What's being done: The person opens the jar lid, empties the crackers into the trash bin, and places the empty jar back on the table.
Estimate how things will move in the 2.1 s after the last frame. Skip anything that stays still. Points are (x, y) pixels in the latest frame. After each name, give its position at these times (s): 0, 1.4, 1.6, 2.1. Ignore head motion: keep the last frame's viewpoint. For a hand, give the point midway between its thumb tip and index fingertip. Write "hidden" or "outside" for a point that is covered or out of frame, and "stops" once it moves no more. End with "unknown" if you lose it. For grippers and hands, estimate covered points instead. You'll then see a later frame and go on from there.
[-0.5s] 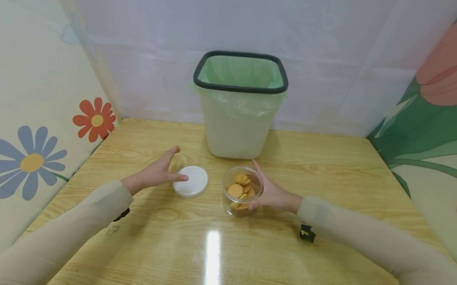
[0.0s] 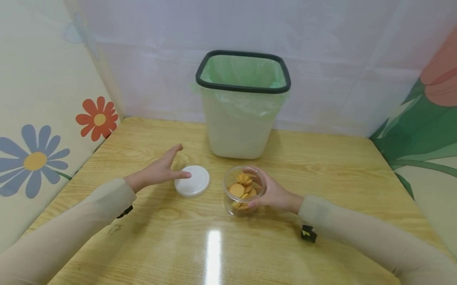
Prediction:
clear plastic jar: (243, 191) (257, 186) (259, 184) (262, 183)
round orange crackers: (243, 190) (255, 186) (257, 184) (259, 183)
left hand: (177, 158) (176, 97) (175, 89) (174, 81)
right hand: (238, 185) (255, 177) (257, 176) (260, 175)

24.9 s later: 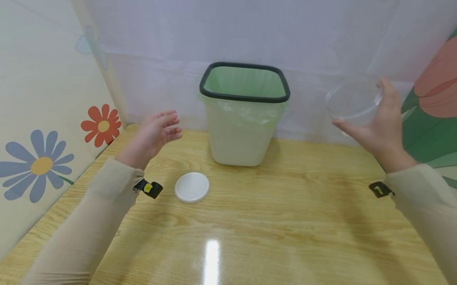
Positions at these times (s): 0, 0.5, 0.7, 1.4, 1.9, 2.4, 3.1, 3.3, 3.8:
clear plastic jar: (353, 108) (356, 114) (354, 117) (350, 131) (349, 138) (345, 144) (334, 160) (329, 166) (314, 175)
left hand: (170, 113) (170, 117) (171, 120) (170, 129) (169, 133) (167, 136) (166, 142) (166, 143) (166, 146)
right hand: (349, 101) (349, 107) (348, 111) (347, 123) (347, 131) (345, 137) (333, 157) (327, 164) (311, 172)

